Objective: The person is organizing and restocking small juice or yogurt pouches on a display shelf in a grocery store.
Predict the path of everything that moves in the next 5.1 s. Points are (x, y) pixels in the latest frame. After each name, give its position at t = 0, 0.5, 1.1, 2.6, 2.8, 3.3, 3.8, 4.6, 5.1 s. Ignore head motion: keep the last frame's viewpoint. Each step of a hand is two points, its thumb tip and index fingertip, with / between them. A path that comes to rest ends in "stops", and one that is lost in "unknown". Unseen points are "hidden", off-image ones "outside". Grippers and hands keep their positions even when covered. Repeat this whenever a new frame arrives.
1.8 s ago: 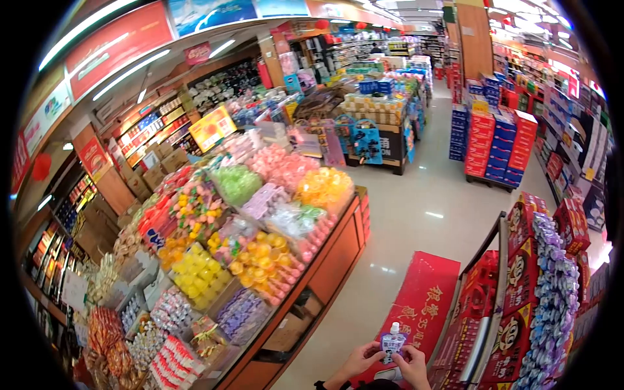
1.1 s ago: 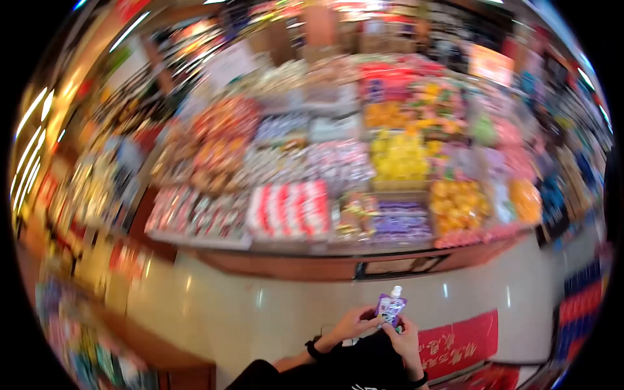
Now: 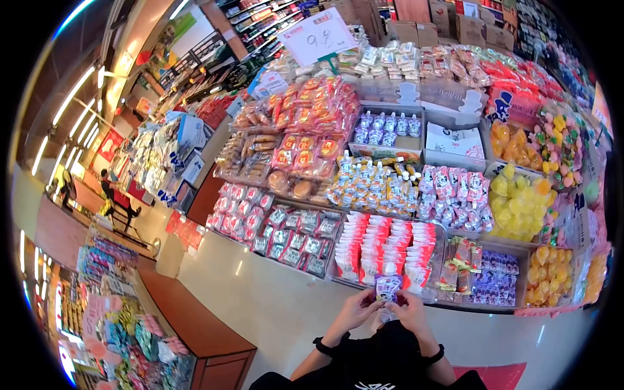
purple spouted drink pouch: (388, 288) (385, 130) (399, 133) (402, 127) (402, 127) (402, 127) hidden hidden hidden
left hand: (382, 300)/(381, 292) (383, 145)/(382, 139) (398, 137)/(390, 137) (395, 203)/(394, 202) (401, 287)/(399, 284) (423, 367)/(425, 363) outside outside unknown
right hand: (387, 303)/(394, 292) (389, 141)/(392, 132) (403, 143)/(409, 142) (434, 238)/(436, 230) (444, 308)/(448, 305) (433, 376)/(436, 377) outside outside unknown

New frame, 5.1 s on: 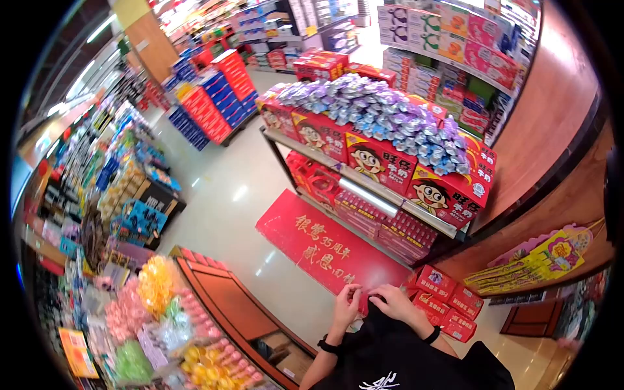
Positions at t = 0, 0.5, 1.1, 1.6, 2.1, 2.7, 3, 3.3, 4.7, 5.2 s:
purple spouted drink pouch: hidden (457, 137) (457, 137) (458, 136) (474, 137) (427, 178) (381, 245) (359, 328) outside outside
left hand: (359, 287)/(360, 284) (392, 219)/(392, 217) (433, 164)/(432, 163) (454, 136)/(454, 135) (453, 146)/(454, 146) (425, 188)/(425, 187) (379, 256)/(374, 253) (368, 345)/(358, 341) outside outside
right hand: (373, 296)/(372, 290) (448, 201)/(447, 199) (467, 127)/(472, 131) (466, 133)/(469, 132) (482, 135)/(486, 135) (438, 174)/(444, 168) (387, 253)/(381, 244) (369, 332)/(360, 330) outside outside

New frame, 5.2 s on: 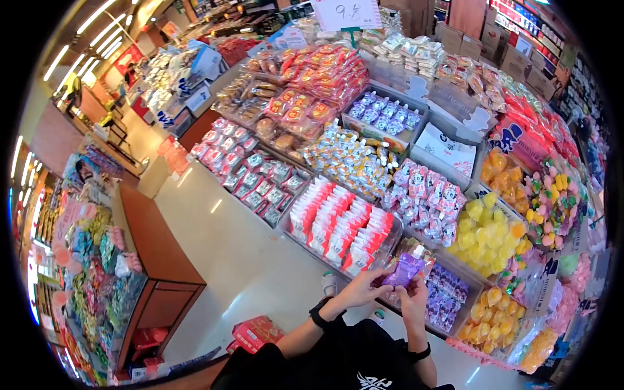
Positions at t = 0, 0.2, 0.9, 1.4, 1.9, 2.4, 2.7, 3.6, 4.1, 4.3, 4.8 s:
purple spouted drink pouch: (406, 270) (386, 242) (407, 140) (406, 132) (405, 122) (407, 129) (406, 129) (413, 137) stops
left hand: (389, 286)/(392, 271) (366, 250)/(362, 246) (389, 137)/(387, 138) (392, 129)/(390, 128) (401, 122)/(398, 121) (402, 129)/(398, 123) (402, 129)/(398, 123) (399, 145)/(399, 138) (341, 241)/(342, 236) (330, 267)/(330, 263) (341, 338)/(339, 334)
right hand: (396, 284)/(404, 276) (372, 253)/(379, 241) (403, 128)/(406, 126) (404, 120)/(410, 120) (402, 104)/(408, 109) (408, 117)/(414, 117) (407, 119)/(415, 116) (420, 123)/(421, 122) (371, 256)/(373, 250) (352, 283)/(352, 279) (354, 347)/(350, 342)

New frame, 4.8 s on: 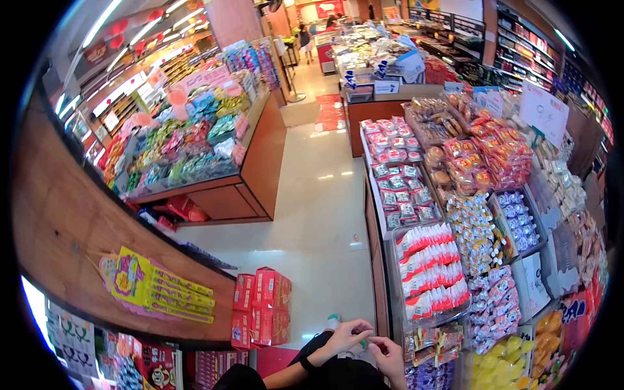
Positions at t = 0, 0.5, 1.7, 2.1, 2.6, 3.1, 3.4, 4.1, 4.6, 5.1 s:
purple cow-print spouted pouch: hidden hidden (143, 367) (143, 367) (143, 367) (141, 366) (135, 362) outside outside outside
left hand: (371, 329)/(371, 326) (302, 364)/(304, 361) outside outside (144, 382)/(136, 378) (140, 379)/(130, 374) (142, 378)/(132, 370) (171, 389)/(172, 385) outside outside
right hand: (371, 344)/(371, 339) (310, 376)/(309, 368) outside (164, 387)/(164, 385) (131, 363)/(131, 359) (134, 363)/(135, 360) (130, 358)/(130, 356) outside/(168, 389) outside outside

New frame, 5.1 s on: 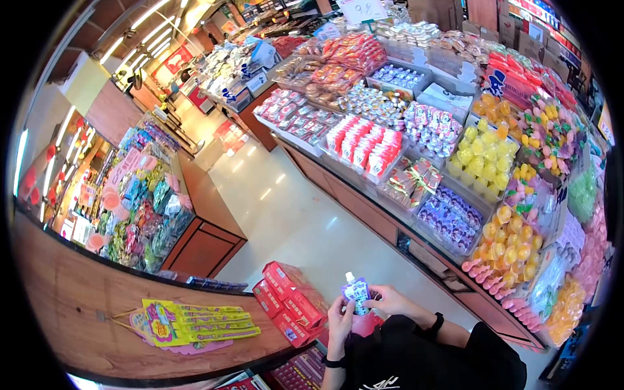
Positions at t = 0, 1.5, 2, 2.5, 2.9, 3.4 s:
purple cow-print spouted pouch: (357, 294) (375, 96) (421, 54) (427, 85) (424, 86) (425, 92)
left hand: (352, 300)/(351, 302) (368, 98)/(368, 87) (419, 58)/(415, 52) (427, 82)/(422, 77) (428, 83)/(421, 80) (419, 82)/(413, 71)
right hand: (363, 303)/(359, 293) (372, 90)/(377, 88) (421, 54)/(421, 55) (428, 86)/(431, 88) (425, 87)/(430, 88) (422, 79)/(429, 86)

